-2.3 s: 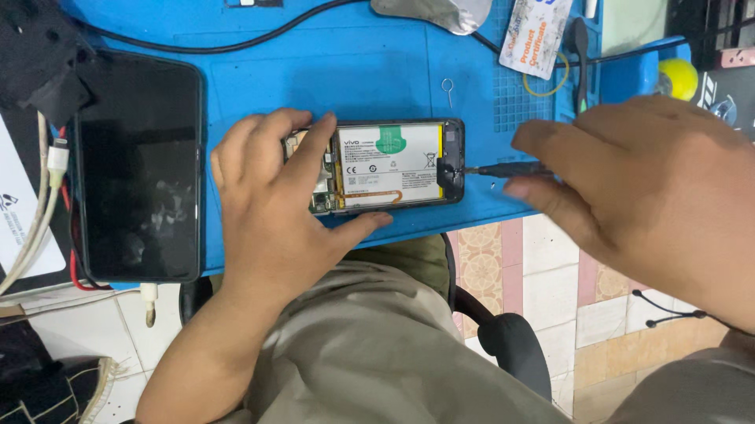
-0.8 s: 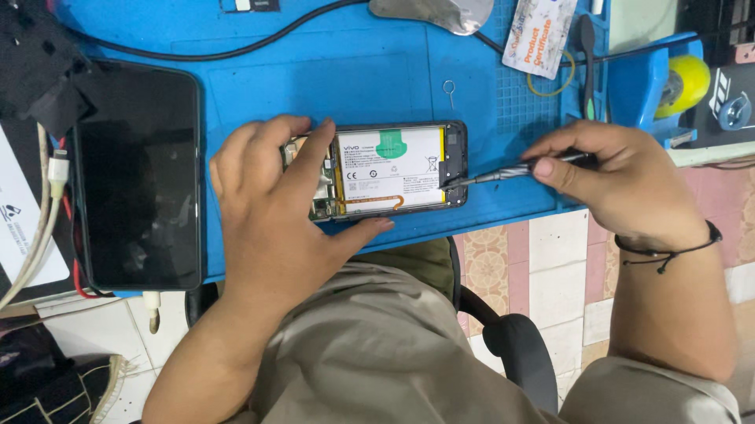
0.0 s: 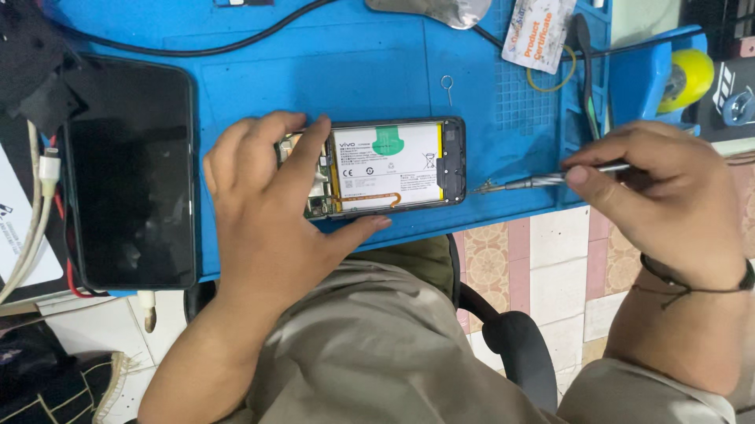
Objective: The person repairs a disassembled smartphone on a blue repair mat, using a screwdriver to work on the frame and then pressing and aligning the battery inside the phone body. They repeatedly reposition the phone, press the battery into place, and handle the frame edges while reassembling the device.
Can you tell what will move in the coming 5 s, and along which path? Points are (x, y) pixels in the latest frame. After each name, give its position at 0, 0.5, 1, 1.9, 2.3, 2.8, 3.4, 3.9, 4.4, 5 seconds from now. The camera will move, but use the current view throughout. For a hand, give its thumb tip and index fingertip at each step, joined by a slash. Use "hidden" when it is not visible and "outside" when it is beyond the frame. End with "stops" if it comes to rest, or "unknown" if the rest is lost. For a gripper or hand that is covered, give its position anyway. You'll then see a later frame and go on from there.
silver precision screwdriver: (549, 179) (519, 207) (514, 204) (514, 203) (554, 181) (529, 182) (528, 179) (530, 191) (488, 209) (503, 203)
right hand: (572, 179)/(579, 165) (532, 227)/(544, 206) (539, 226)/(527, 180) (528, 236)/(526, 188) (569, 187)/(573, 164) (541, 160)/(558, 177) (540, 175)/(552, 175) (530, 192)/(565, 175) (495, 238)/(528, 223) (526, 224)/(519, 171)

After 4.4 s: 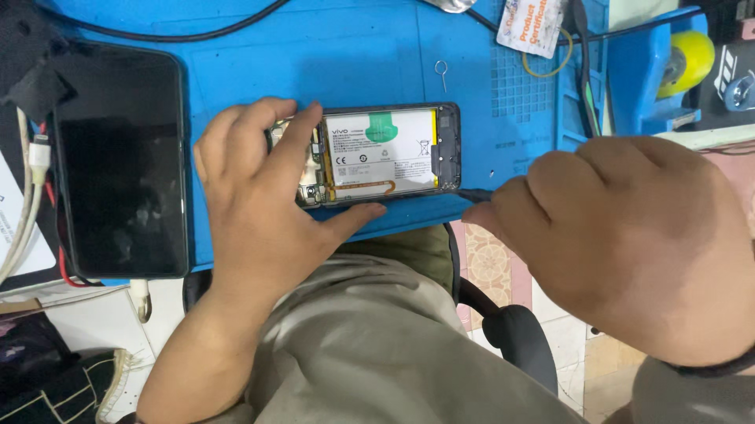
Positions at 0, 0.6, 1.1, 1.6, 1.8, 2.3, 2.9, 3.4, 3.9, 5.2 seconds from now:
opened Vivo smartphone with white battery: (367, 153) (368, 154) (367, 155) (368, 154) (368, 154) (364, 155) (363, 153) (362, 152) (363, 157) (286, 95)
silver precision screwdriver: (481, 196) (496, 189) (497, 191) (535, 173) (550, 162) (521, 171) (522, 113) stops
left hand: (374, 207)/(318, 116) (375, 209)/(319, 112) (375, 211)/(320, 115) (375, 212)/(320, 116) (376, 214)/(318, 116) (370, 212)/(312, 119) (371, 210)/(313, 116) (357, 229)/(308, 111) (280, 269)/(264, 202) (302, 141)/(344, 98)
right hand: (489, 226)/(522, 210) (521, 212)/(513, 157) (523, 216)/(501, 168) (567, 186)/(572, 167) (564, 161)/(566, 145) (538, 176)/(539, 150) (528, 134)/(545, 117) (429, 219)/(392, 99) (422, 213)/(379, 96) (354, 257)/(391, 86)

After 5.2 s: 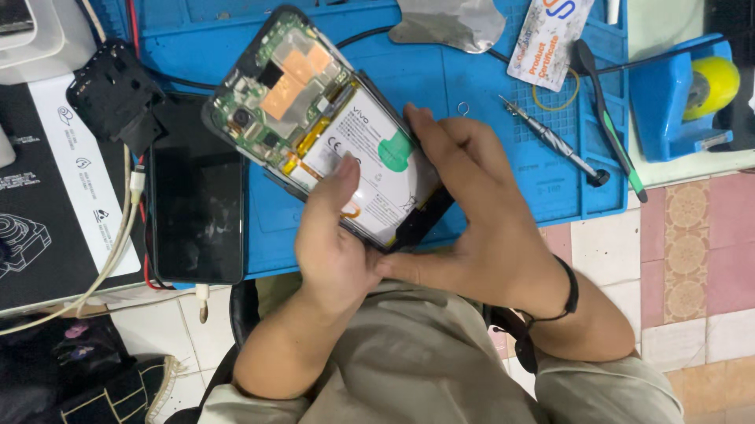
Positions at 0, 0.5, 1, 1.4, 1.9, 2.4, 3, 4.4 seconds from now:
opened Vivo smartphone with white battery: (330, 130) (307, 131) (306, 129) (302, 130) (301, 130) (318, 128) (338, 135) (309, 147)
silver precision screwdriver: (553, 140) (553, 140) (553, 140) (553, 140) (553, 140) (553, 140) (553, 140) (519, 93)
left hand: (343, 168)/(380, 130) (219, 152)/(360, 116) (214, 162)/(349, 108) (222, 165)/(340, 105) (203, 159)/(341, 107) (236, 161)/(351, 111) (276, 145)/(374, 122) (227, 174)/(335, 108)
right hand: (387, 272)/(421, 120) (424, 239)/(431, 201) (403, 241)/(406, 227) (406, 232)/(411, 210) (478, 163)/(473, 140) (442, 184)/(439, 142) (434, 200)/(421, 172) (515, 105)/(520, 87)

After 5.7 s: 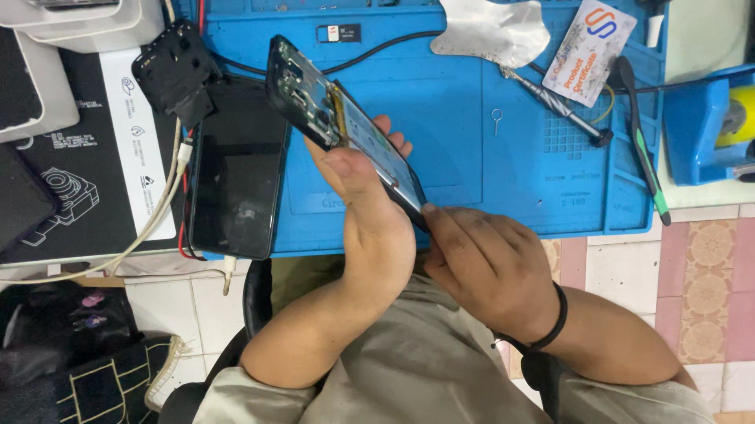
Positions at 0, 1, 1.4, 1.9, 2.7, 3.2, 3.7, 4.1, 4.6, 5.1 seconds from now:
opened Vivo smartphone with white battery: (348, 132) (363, 135) (363, 135) (356, 138) (350, 140) (344, 137) (353, 136) (350, 133) (347, 134) (346, 139)
left hand: (337, 164)/(308, 111) (404, 185)/(325, 117) (389, 185)/(341, 118) (400, 195)/(319, 117) (399, 184)/(307, 107) (326, 138)/(298, 94) (407, 172)/(318, 93) (395, 160)/(312, 93) (390, 157)/(324, 88) (363, 143)/(363, 128)
right hand: (439, 240)/(432, 207) (441, 226)/(443, 206) (435, 217)/(433, 194) (426, 220)/(433, 182) (430, 239)/(435, 198) (440, 219)/(436, 193) (437, 218)/(444, 192) (427, 212)/(441, 185) (417, 215)/(432, 188) (417, 216)/(426, 189)

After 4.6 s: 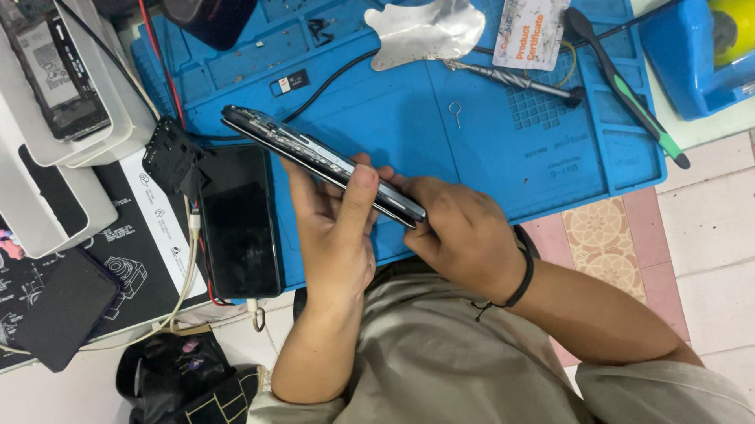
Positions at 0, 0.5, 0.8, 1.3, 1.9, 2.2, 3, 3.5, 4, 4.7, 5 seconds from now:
opened Vivo smartphone with white battery: (324, 163) (323, 168) (324, 171) (339, 192) (373, 209) (379, 210) (389, 204) (361, 167) (357, 168) (385, 169) (400, 169)
black U-shaped phone frame with orange flex cable: hidden hidden hidden (386, 265) (387, 299) (389, 299) (413, 291) (425, 246) (421, 242) (436, 252) (435, 255)
left hand: (364, 174)/(298, 127) (335, 169)/(338, 153) (336, 174)/(341, 153) (325, 198)/(364, 160) (364, 216)/(396, 188) (373, 221)/(401, 184) (384, 223)/(417, 179) (385, 196)/(383, 152) (296, 194)/(382, 149) (422, 223)/(399, 149) (427, 232)/(406, 148)
right hand: (416, 218)/(417, 191) (414, 219)/(409, 194) (411, 229)/(408, 199) (417, 241)/(411, 229) (421, 259)/(412, 257) (422, 258)/(412, 258) (435, 216)/(423, 222) (428, 260)/(420, 189) (400, 271)/(409, 184) (415, 166)/(411, 140) (380, 172)/(365, 150)

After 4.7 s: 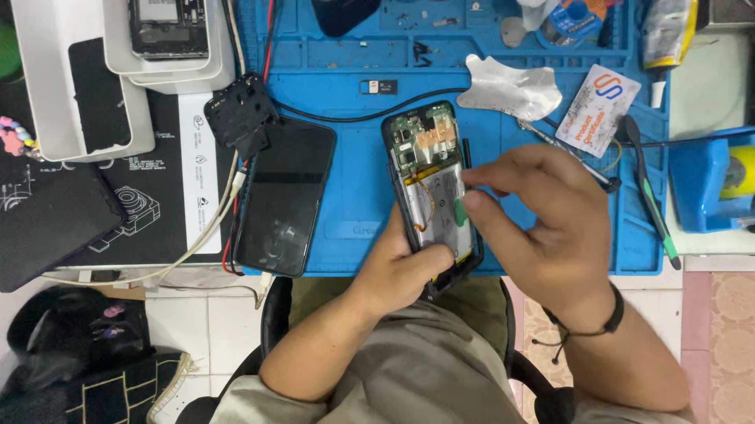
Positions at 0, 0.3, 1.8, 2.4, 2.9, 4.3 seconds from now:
opened Vivo smartphone with white battery: (432, 194) (441, 198) (419, 193) (393, 202) (361, 195) (342, 191)
black U-shaped phone frame with orange flex cable: (457, 283) (460, 286) (502, 224) (565, 286) (619, 370) (599, 355)
left hand: (443, 253)/(440, 181) (448, 262)/(452, 183) (411, 226)/(435, 172) (361, 216)/(414, 181) (334, 204)/(381, 170) (309, 198)/(364, 163)
right hand: (470, 201)/(477, 178) (442, 196)/(440, 173) (504, 247)/(502, 224) (546, 240)/(526, 225) (584, 340)/(562, 333) (563, 333)/(544, 331)

